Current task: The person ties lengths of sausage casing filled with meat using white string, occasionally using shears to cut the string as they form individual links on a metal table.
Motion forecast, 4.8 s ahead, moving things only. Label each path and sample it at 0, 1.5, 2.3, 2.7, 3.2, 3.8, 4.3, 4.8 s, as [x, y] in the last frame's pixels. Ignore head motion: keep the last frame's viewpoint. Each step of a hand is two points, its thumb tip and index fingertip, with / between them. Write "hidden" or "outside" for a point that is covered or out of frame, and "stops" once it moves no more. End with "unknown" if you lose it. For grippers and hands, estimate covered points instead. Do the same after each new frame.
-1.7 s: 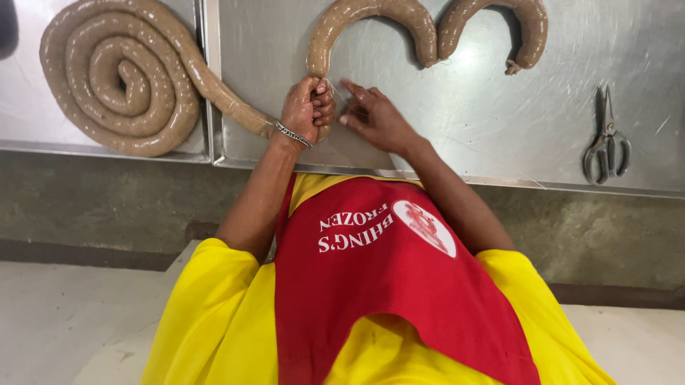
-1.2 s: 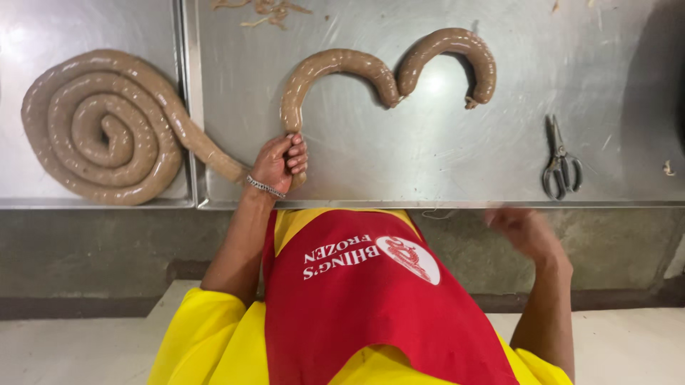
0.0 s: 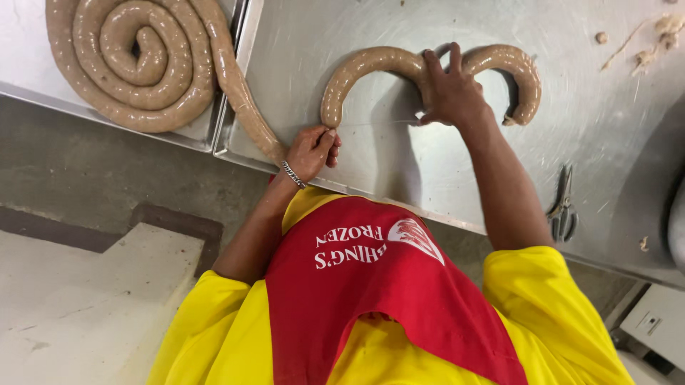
long coiled sausage: [137, 51] [148, 66] [151, 75] [126, 82] [120, 79] [157, 68] [186, 70] [164, 87]
black-handled shears: [563, 207] [563, 207] [563, 207] [563, 207] [563, 207] [563, 207] [550, 199] [391, 169]
white string: [380, 124] [423, 139] [368, 128] [356, 172] [394, 189] [382, 195] [385, 159] [353, 148]
left hand: [333, 131]/[337, 145] [341, 129]/[342, 144] [325, 111]/[348, 129] [345, 112]/[349, 121] [325, 121]/[330, 111] [317, 110]/[327, 110] [304, 101]/[312, 101] [321, 125]/[328, 130]
right hand: [427, 120]/[436, 47] [499, 148]/[538, 114] [380, 138]/[358, 107] [395, 222]/[382, 213] [500, 238]/[491, 230] [559, 245]/[566, 254] [526, 218]/[540, 213] [397, 198]/[390, 181]

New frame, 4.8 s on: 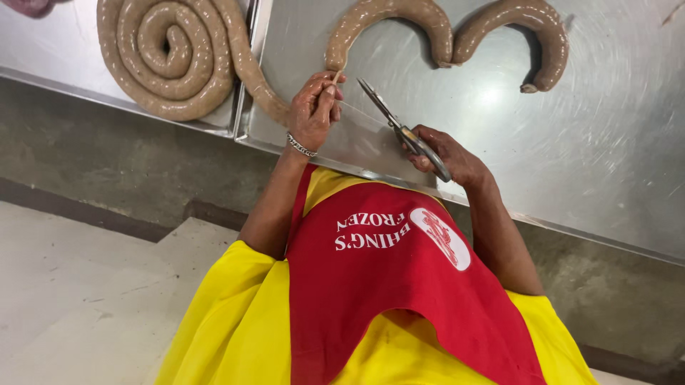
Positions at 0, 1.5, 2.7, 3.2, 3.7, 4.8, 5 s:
long coiled sausage: [168, 47] [180, 38] [219, 15] [256, 51] [147, 73] [194, 92] [198, 90]
pair of curved sausage links: [449, 41] [449, 41] [677, 163] hidden hidden hidden hidden
black-handled shears: [405, 133] [578, 149] [521, 187] stops
white string: [366, 113] [427, 153] [412, 157] [382, 155] hidden [466, 136] [470, 161]
left hand: [331, 88]/[339, 93] [348, 119]/[353, 121] [341, 106]/[350, 103] [327, 79]/[325, 85] [317, 125]/[317, 120] [339, 123]/[352, 119] [365, 129]/[376, 135]
right hand: [413, 167]/[407, 150] [551, 164]/[559, 177] outside unknown

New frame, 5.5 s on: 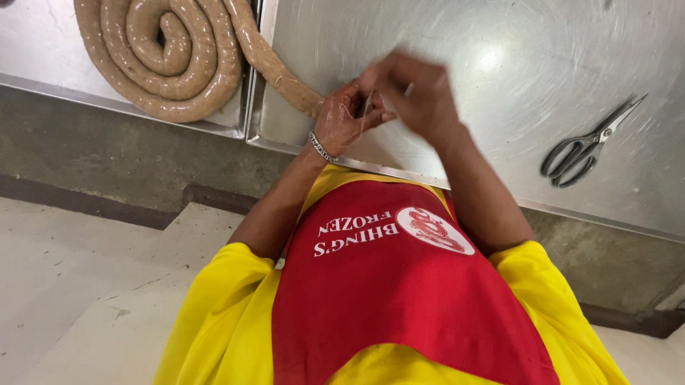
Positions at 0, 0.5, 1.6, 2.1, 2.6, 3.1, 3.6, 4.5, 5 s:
long coiled sausage: [163, 38] [169, 44] [176, 29] [164, 21] [186, 13] [182, 27] [138, 46] [179, 57] [215, 43]
white string: [368, 107] [368, 87] [372, 108] [406, 136] [446, 122] [488, 108] [370, 84] [442, 92] [518, 127]
left hand: [384, 112]/[383, 90] [370, 105]/[368, 74] [371, 97]/[376, 83] [350, 93]/[358, 97] [358, 79]/[366, 82] [350, 79]/[357, 82] [305, 71]/[312, 72] [340, 82]/[347, 82] [398, 127]/[403, 114]
right hand: [375, 82]/[373, 77] [378, 77]/[385, 76] [373, 115]/[376, 111] [458, 169]/[449, 163] [649, 118]/[669, 119] [598, 287]/[567, 298] [571, 281]/[550, 305] [555, 290]/[568, 293] [578, 267]/[600, 250]

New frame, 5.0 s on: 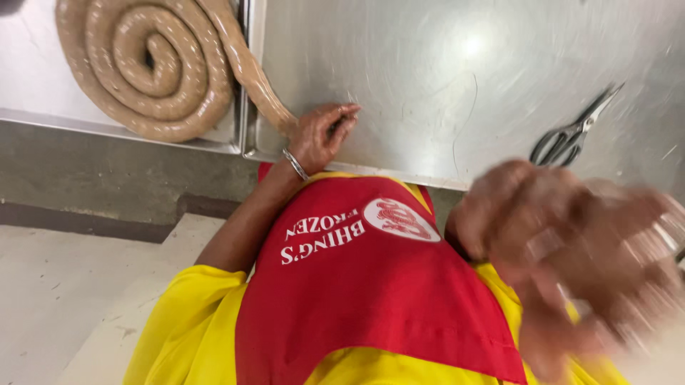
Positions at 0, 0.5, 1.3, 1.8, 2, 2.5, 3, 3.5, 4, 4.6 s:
long coiled sausage: [148, 59] [156, 65] [270, 80] [288, 5] outside [280, 19] [268, 27] [282, 22] [304, 15] outside
black-handled shears: [576, 130] [576, 130] [576, 130] [576, 130] [576, 130] [576, 130] [576, 130] [576, 130] [576, 130] [516, 115]
white string: [469, 107] [455, 184] stops
left hand: [353, 121]/[357, 108] [132, 74]/[69, 67] [253, 79]/[230, 31] [378, 69]/[380, 32] [361, 135]/[355, 96] [378, 143]/[376, 106] [369, 149]/[348, 123] [373, 140]/[370, 132] [385, 155]/[357, 129] [397, 111]/[377, 51]
right hand: [504, 249]/[523, 230] [296, 141]/[286, 83] [531, 90]/[533, 73] [367, 73]/[389, 60] [379, 119]/[394, 101] [400, 110]/[411, 102] [413, 109]/[428, 95] [374, 129]/[387, 124] [412, 105]/[431, 115] [479, 132]/[499, 131]

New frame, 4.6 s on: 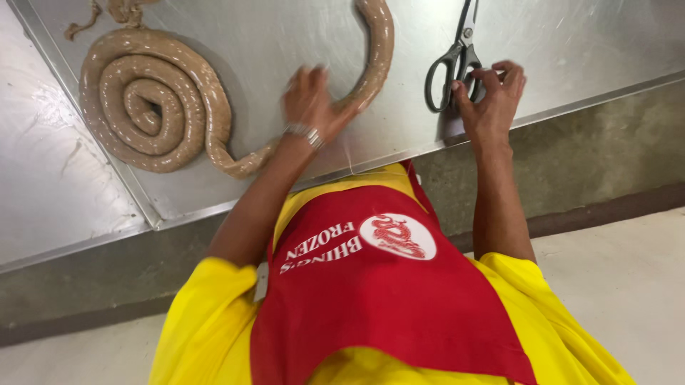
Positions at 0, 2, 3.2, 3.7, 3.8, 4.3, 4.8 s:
long coiled sausage: [153, 105] [118, 102] [131, 134] stops
black-handled shears: [458, 62] [469, 46] [498, 50] stops
white string: [349, 155] [307, 137] [434, 125] [447, 126] [437, 135] [334, 131] [332, 106]
left hand: [361, 108]/[321, 66] [330, 19]/[324, 13] [354, 121]/[349, 120] [375, 133]/[376, 128] [400, 145]/[399, 140] [318, 118]/[326, 125] [337, 124]/[340, 122]
right hand: [456, 87]/[476, 77] [467, 71]/[479, 63] [589, 121]/[570, 118] [592, 85]/[606, 73] [470, 104]/[471, 74] [351, 144]/[343, 150] [339, 122]/[321, 98]

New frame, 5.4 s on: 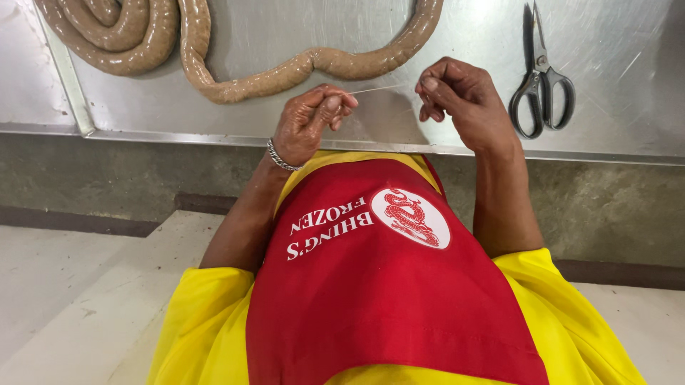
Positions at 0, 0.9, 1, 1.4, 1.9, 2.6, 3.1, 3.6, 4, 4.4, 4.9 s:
long coiled sausage: [116, 21] [116, 21] [116, 21] [116, 21] outside [192, 0] [167, 9] outside outside [165, 6] [170, 17]
white string: [381, 89] [387, 104] [399, 101] [487, 112] [515, 100] [576, 67] [451, 90] [390, 47] stops
left hand: [337, 102]/[351, 104] [376, 100]/[379, 105] [375, 100]/[382, 103] [416, 139]/[422, 128] [380, 135]/[368, 110] [402, 82]/[394, 63] [338, 36]/[354, 62] [349, 27]/[364, 56] outside outside outside
right hand: [428, 81]/[422, 88] [394, 118]/[402, 111] [424, 116]/[427, 113] [517, 99]/[519, 36] [558, 100]/[611, 83] [526, 87]/[607, 53] [472, 45]/outside [403, 96]/[410, 68] [352, 89]/[354, 52] [319, 68]/[313, 78] [307, 49]/[317, 69]

